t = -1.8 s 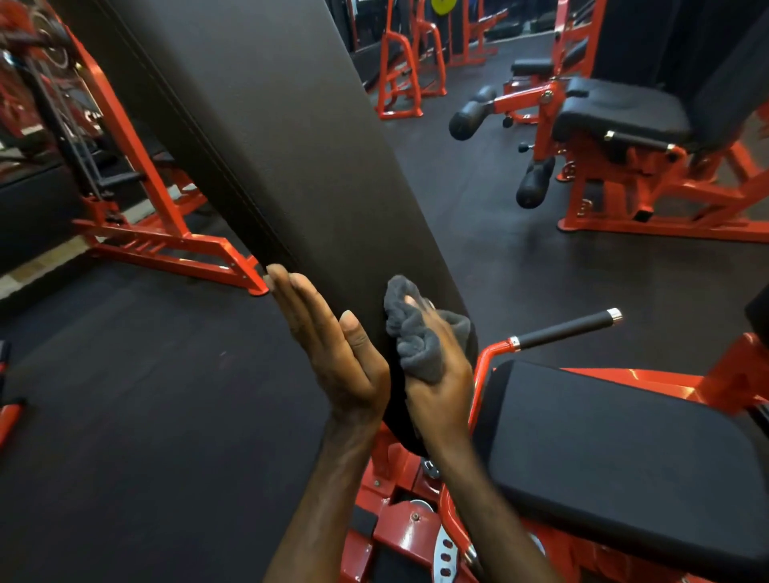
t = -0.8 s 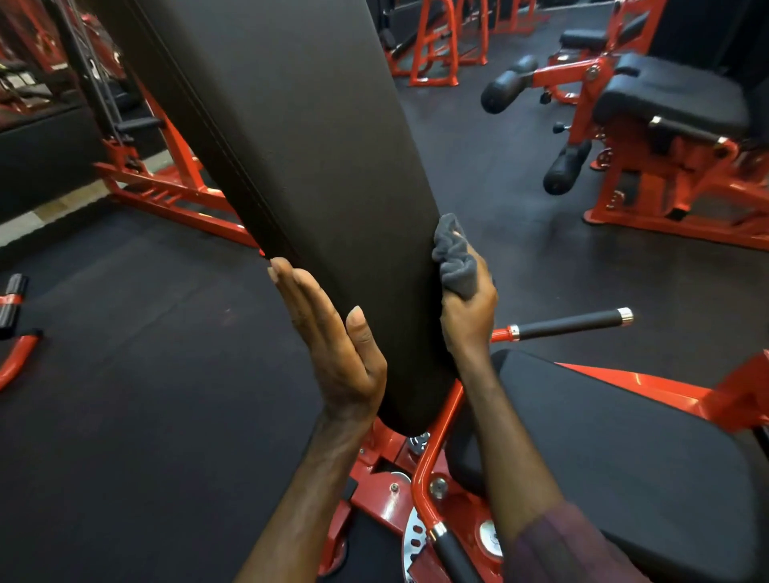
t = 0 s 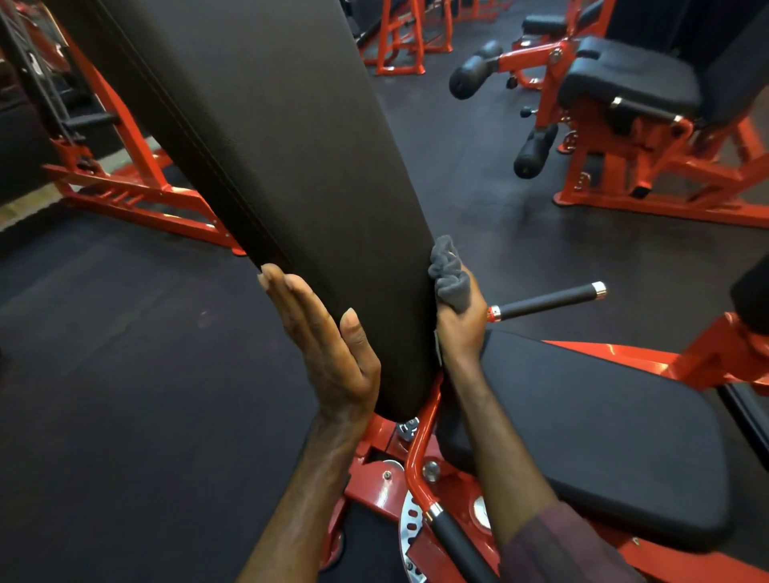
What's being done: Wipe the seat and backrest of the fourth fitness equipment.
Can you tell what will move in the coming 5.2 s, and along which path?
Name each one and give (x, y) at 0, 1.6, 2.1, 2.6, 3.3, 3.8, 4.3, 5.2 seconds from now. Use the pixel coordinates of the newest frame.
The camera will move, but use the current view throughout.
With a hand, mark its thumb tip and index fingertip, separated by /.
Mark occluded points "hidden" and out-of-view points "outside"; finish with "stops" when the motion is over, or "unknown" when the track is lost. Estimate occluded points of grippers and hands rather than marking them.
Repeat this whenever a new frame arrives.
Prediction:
grey cleaning cloth: (448, 275) (407, 355) (436, 358) (440, 362) (455, 300) (460, 354) (434, 412) (353, 398)
left hand: (342, 307)/(281, 284) (367, 351)/(321, 315) (375, 353)/(317, 318) (383, 360)/(323, 326) (378, 360)/(329, 330) unknown
right hand: (433, 291)/(445, 267) (391, 367)/(388, 331) (414, 372)/(433, 349) (421, 373)/(437, 354) (444, 318)/(447, 301) (447, 345)/(452, 345) (420, 401)/(423, 406) (349, 434)/(335, 397)

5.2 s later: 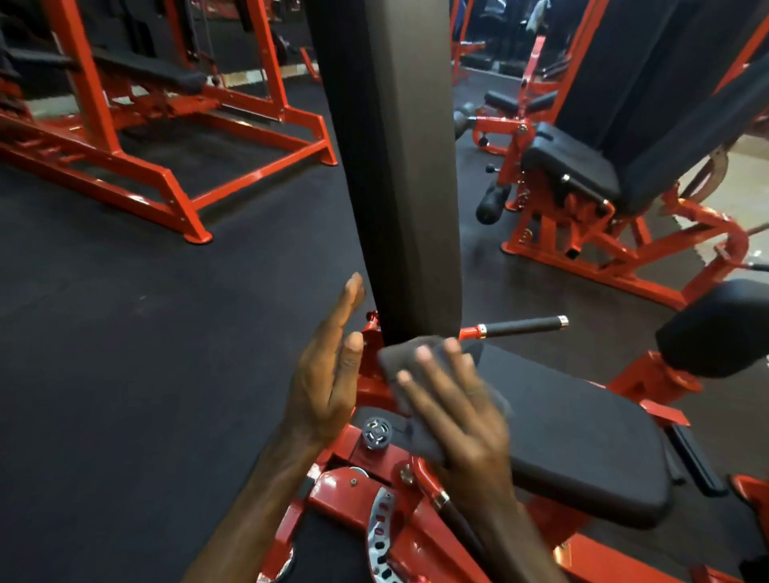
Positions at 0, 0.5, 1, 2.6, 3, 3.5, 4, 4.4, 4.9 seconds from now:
grey cleaning cloth: (427, 373) (437, 367) (434, 200) outside outside outside outside outside outside
left hand: (352, 336)/(346, 287) (349, 310)/(351, 272) (321, 302)/(313, 259) (360, 41)/(312, 45) outside outside outside outside outside
right hand: (416, 405)/(414, 369) (400, 413)/(374, 393) (398, 287)/(369, 276) outside outside outside outside outside outside

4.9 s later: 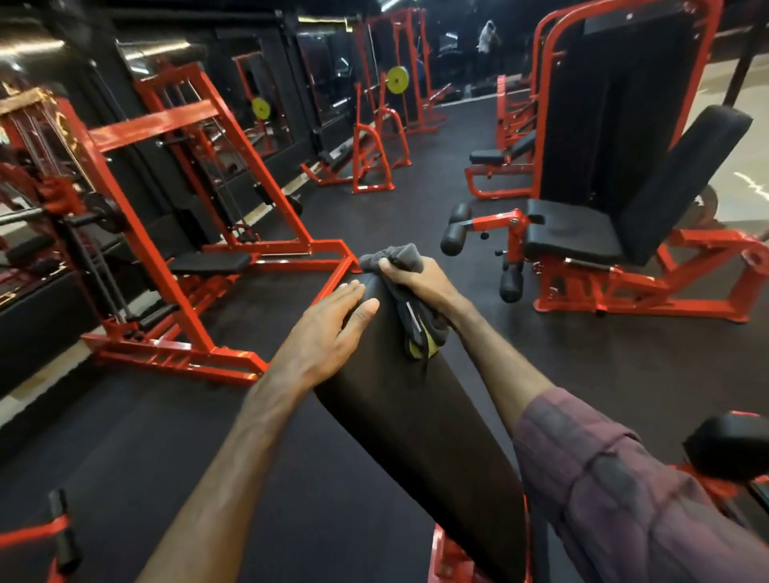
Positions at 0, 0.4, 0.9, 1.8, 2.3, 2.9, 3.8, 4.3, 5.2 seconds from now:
grey cleaning cloth: (406, 288) (427, 323) (463, 372) (488, 417) (500, 436) (521, 469) (534, 531) outside outside
left hand: (373, 305)/(364, 284) (401, 286)/(391, 269) (441, 305)/(412, 309) (481, 395)/(468, 375) (495, 426)/(479, 406) (515, 458)/(502, 439) (527, 482)/(513, 466) (527, 481)/(512, 468) (457, 582)/(461, 557)
right hand: (387, 271)/(383, 271) (415, 293)/(410, 301) (442, 341)/(438, 349) (477, 401)/(477, 407) (489, 425)/(488, 435) (508, 454)/(509, 464) (532, 499)/(529, 511) (528, 562)/(525, 572) outside

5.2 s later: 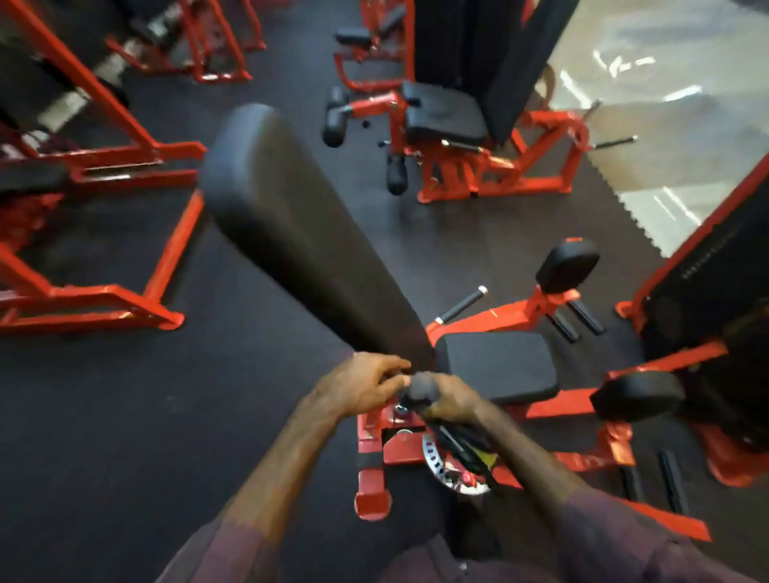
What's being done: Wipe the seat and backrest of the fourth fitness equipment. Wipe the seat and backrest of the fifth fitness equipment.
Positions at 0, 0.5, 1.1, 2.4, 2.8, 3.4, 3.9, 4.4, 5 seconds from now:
grey cleaning cloth: (430, 403) (50, 416) outside outside outside outside outside outside outside
left hand: (392, 385)/(391, 371) outside outside outside outside outside outside outside outside
right hand: (414, 423)/(409, 399) (78, 428)/(59, 412) outside outside outside outside outside outside outside

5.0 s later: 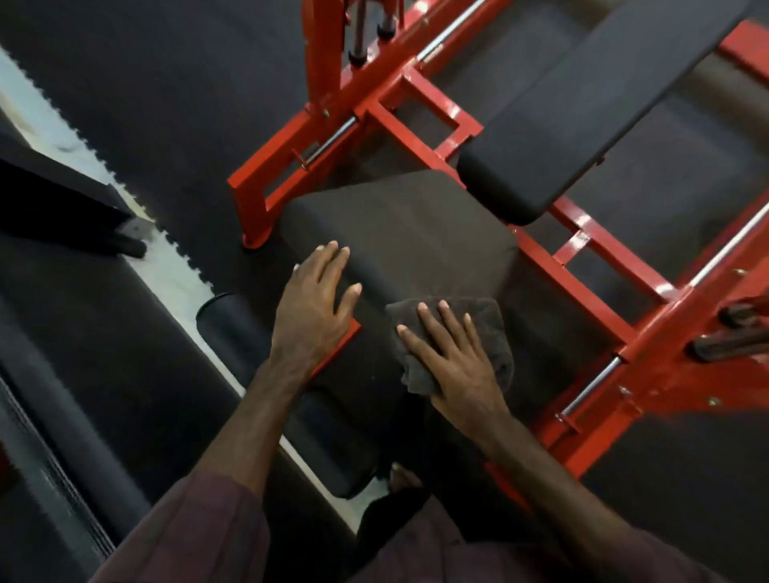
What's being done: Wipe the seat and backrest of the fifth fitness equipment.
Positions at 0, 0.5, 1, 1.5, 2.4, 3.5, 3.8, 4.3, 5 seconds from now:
grey cleaning cloth: (451, 339) (430, 320) (445, 308) (453, 317) (468, 283) (397, 262) (372, 236) (366, 232) (366, 191)
left hand: (354, 282)/(341, 248) (354, 259)/(344, 231) (352, 258)/(342, 231) (378, 255)/(367, 230) (382, 248)/(369, 227) (319, 210)/(316, 193) (310, 207)/(312, 190) (293, 195)/(303, 190) (308, 191)/(310, 186)
right hand: (429, 373)/(408, 319) (407, 349)/(395, 292) (439, 343)/(430, 287) (443, 349)/(431, 293) (460, 316)/(442, 268) (384, 279)/(372, 241) (365, 255)/(350, 216) (344, 245)/(339, 214) (362, 216)/(347, 179)

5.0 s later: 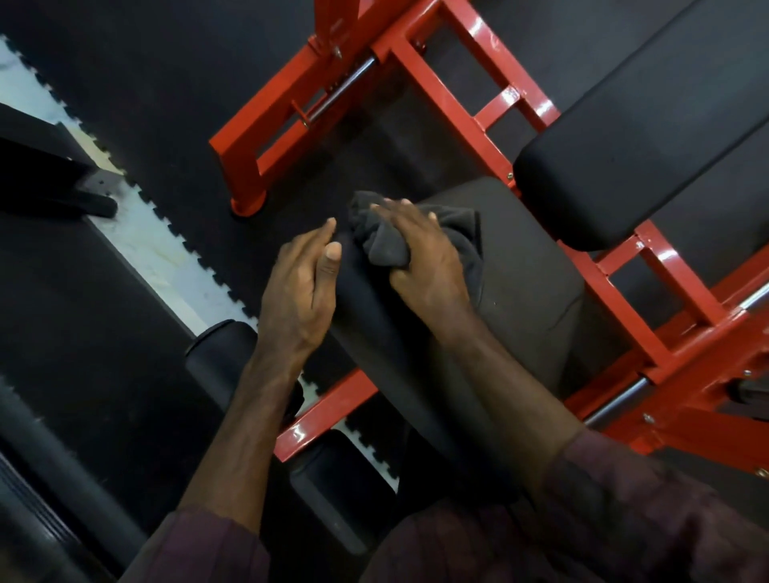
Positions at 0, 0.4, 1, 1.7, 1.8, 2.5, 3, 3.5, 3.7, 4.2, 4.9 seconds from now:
grey cleaning cloth: (411, 238) (445, 237) (441, 245) (475, 306) (475, 279) (515, 321) (547, 305) (565, 351) (565, 314) (579, 287) (571, 272)
left hand: (333, 246)/(332, 223) (354, 246)/(346, 222) (369, 249)/(362, 215) (387, 248)/(385, 212) (388, 247)/(384, 211) (425, 249)/(406, 208) (432, 249)/(411, 206) (461, 252)/(435, 206) (462, 252)/(435, 204) (470, 253)/(442, 204) (477, 251)/(444, 198)
right hand: (404, 275)/(384, 216) (429, 274)/(412, 213) (438, 270)/(413, 214) (462, 337)/(441, 277) (473, 308)/(453, 248) (498, 350)/(483, 289) (532, 337)/(526, 281) (539, 368)/(546, 314) (546, 336)/(546, 282) (568, 330)/(567, 281) (555, 293)/(548, 246)

